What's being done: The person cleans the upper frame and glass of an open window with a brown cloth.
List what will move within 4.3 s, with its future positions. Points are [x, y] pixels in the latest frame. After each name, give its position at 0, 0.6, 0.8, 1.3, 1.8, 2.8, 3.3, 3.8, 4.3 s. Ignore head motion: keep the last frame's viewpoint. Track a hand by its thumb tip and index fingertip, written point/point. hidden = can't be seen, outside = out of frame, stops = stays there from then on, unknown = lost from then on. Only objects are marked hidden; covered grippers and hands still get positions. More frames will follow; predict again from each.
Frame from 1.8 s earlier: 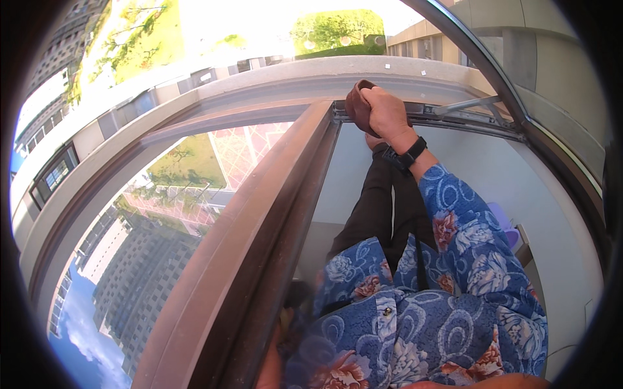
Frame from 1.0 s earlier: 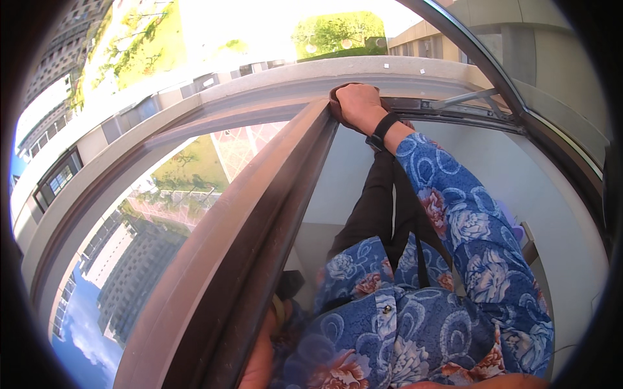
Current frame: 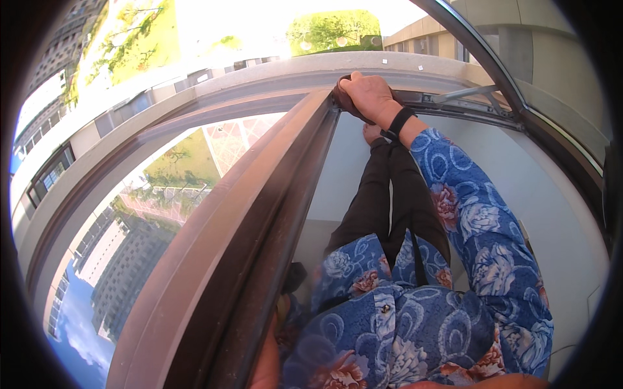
brown cloth: [345, 99] [398, 102] [428, 101] [470, 75] [430, 96] [413, 91] [380, 76] [396, 86] [433, 87]
left hand: [218, 345]/[148, 289] [185, 373]/[124, 316] [200, 373]/[138, 342] [179, 264]/[177, 340] [165, 258]/[166, 325] [170, 276]/[183, 344] [172, 269]/[173, 346] [186, 311]/[184, 359] [191, 303]/[183, 345]
right hand: [348, 91]/[349, 88] [401, 95]/[401, 92] [428, 92]/[425, 90] [471, 58]/[450, 56] [449, 77]/[426, 78] [377, 89]/[374, 88] [370, 63]/[371, 53] [356, 89]/[356, 89] [432, 79]/[425, 73]

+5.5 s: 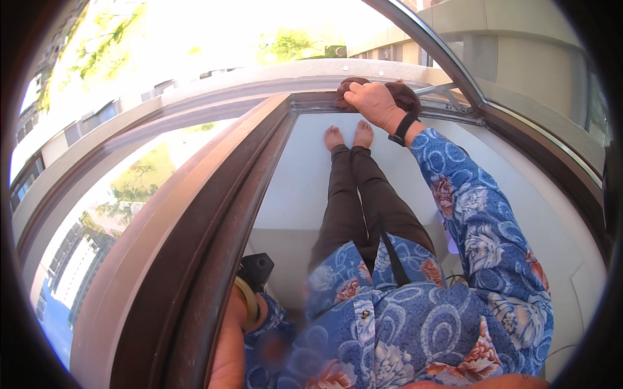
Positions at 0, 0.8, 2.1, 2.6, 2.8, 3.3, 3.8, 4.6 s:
brown cloth: [391, 93] [332, 88] [342, 89] [347, 90] [361, 93] [350, 94] [338, 94] [364, 95]
left hand: [178, 387]/[124, 388] [190, 370]/[134, 381] [192, 387]/outside [189, 387]/[107, 362] outside/[81, 347] outside/[103, 372] [182, 345]/[124, 378] [161, 305]/[138, 364]
right hand: [355, 98]/[355, 99] [328, 88]/[325, 81] [304, 108]/[303, 110] [319, 108]/[325, 108] [346, 112]/[343, 110] [319, 110]/[304, 99] [304, 116]/[296, 104] [343, 116]/[343, 111]

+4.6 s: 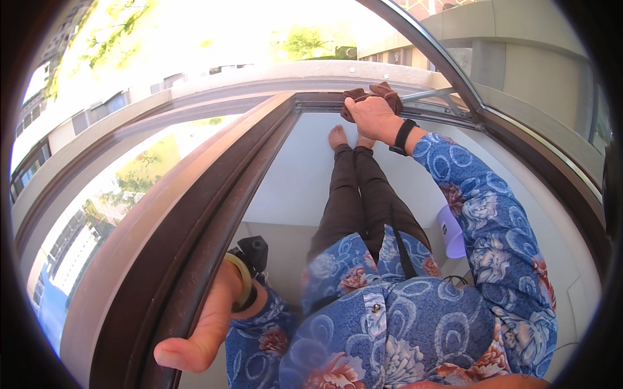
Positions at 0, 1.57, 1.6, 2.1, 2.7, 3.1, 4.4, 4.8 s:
brown cloth: [378, 96] [379, 83] [372, 86] [381, 94] [386, 94] [397, 103] [337, 83] [360, 63]
left hand: [186, 271]/[155, 329] [171, 263]/[182, 326] [170, 263]/[183, 329] [176, 265]/[187, 331] [171, 268]/[181, 328] [185, 269]/[200, 332] [182, 272]/[194, 323] [184, 265]/[193, 319]
right hand: [357, 115]/[357, 110] [373, 86]/[373, 82] [367, 90]/[369, 89] [345, 108]/[343, 108] [358, 112]/[361, 111] [394, 97]/[392, 98] [314, 105]/[315, 105] [329, 76]/[332, 75]

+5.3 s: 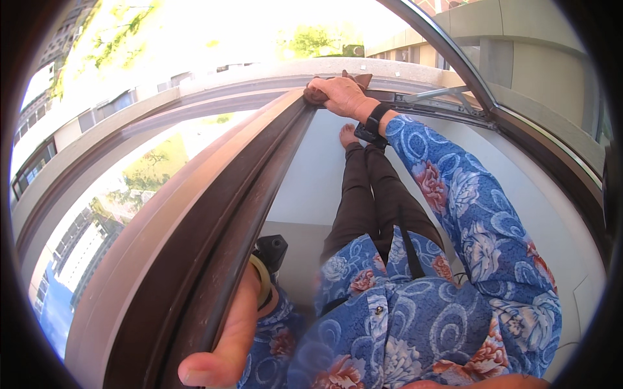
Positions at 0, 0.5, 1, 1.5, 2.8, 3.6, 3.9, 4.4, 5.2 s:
brown cloth: [326, 90] [365, 88] [355, 79] [351, 74] [354, 72] [382, 72] [400, 63] [334, 99] [417, 75]
left hand: [183, 247]/[196, 339] [186, 258]/[197, 345] [189, 265]/[193, 346] [203, 273]/[201, 353] [214, 287]/[181, 339] [209, 252]/[193, 334] [200, 232]/[193, 320] [202, 235]/[187, 322] [230, 247]/[188, 331]
right hand: [325, 97]/[315, 92] [352, 103]/[351, 98] [316, 94]/[316, 92] [317, 88]/[317, 86] [317, 85]/[316, 84] [355, 93]/[353, 87] [396, 42]/[396, 46] [345, 90]/[347, 87] [423, 69]/[419, 62]

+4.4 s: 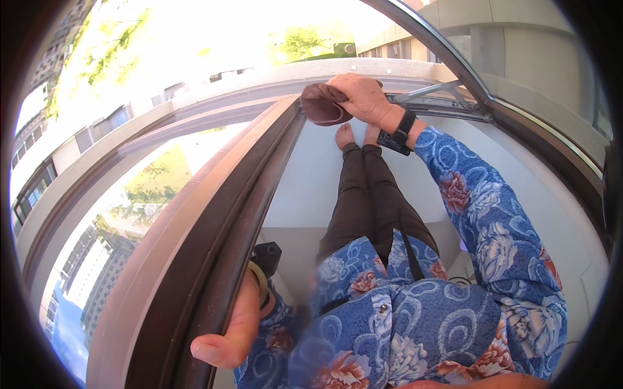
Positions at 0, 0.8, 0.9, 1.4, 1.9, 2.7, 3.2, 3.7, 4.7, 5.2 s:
brown cloth: [326, 104] [407, 74] [400, 44] [396, 70] [369, 124] [393, 110] [389, 122] [349, 161] [345, 148] [338, 111]
left hand: [204, 252]/[195, 332] [230, 261]/[197, 341] [233, 265]/[188, 342] [281, 278]/[269, 252] [339, 122]/[333, 103] [412, 121]/[406, 113] [416, 123]/[401, 117] [372, 124]/[361, 116] [334, 109]/[321, 117] [326, 111]/[319, 120]
right hand: [336, 95]/[338, 91] [412, 68]/[408, 61] [416, 41]/[408, 42] [415, 62]/[397, 63] [401, 123]/[374, 113] [363, 153]/[347, 154] [374, 151]/[358, 153] [351, 159]/[336, 159] [355, 150]/[354, 138] [356, 105]/[358, 101]

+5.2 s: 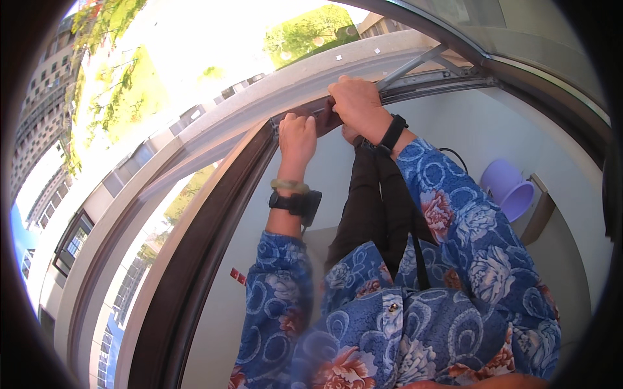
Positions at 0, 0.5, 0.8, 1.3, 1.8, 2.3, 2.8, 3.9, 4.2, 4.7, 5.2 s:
brown cloth: [322, 115] [325, 117] [317, 115] [323, 121] [325, 116] [343, 121] [319, 105] [394, 89] [422, 85] [415, 86] [417, 87]
left hand: [311, 118]/[309, 128] [316, 110]/[317, 120] [303, 105]/[307, 113] [285, 132]/[285, 119] [308, 127]/[305, 121] [322, 114]/[324, 116] [297, 99]/[305, 87] [457, 97]/[460, 84] [480, 102]/[484, 86] [477, 94]/[477, 83] [481, 97]/[478, 86]
right hand: [338, 104]/[339, 99] [323, 104]/[324, 100] [321, 105]/[325, 98] [360, 111]/[363, 101] [335, 104]/[333, 95] [324, 112]/[324, 108] [327, 90]/[326, 82] [408, 113]/[394, 105] [430, 130]/[417, 114] [450, 121]/[430, 108] [445, 125]/[423, 111]

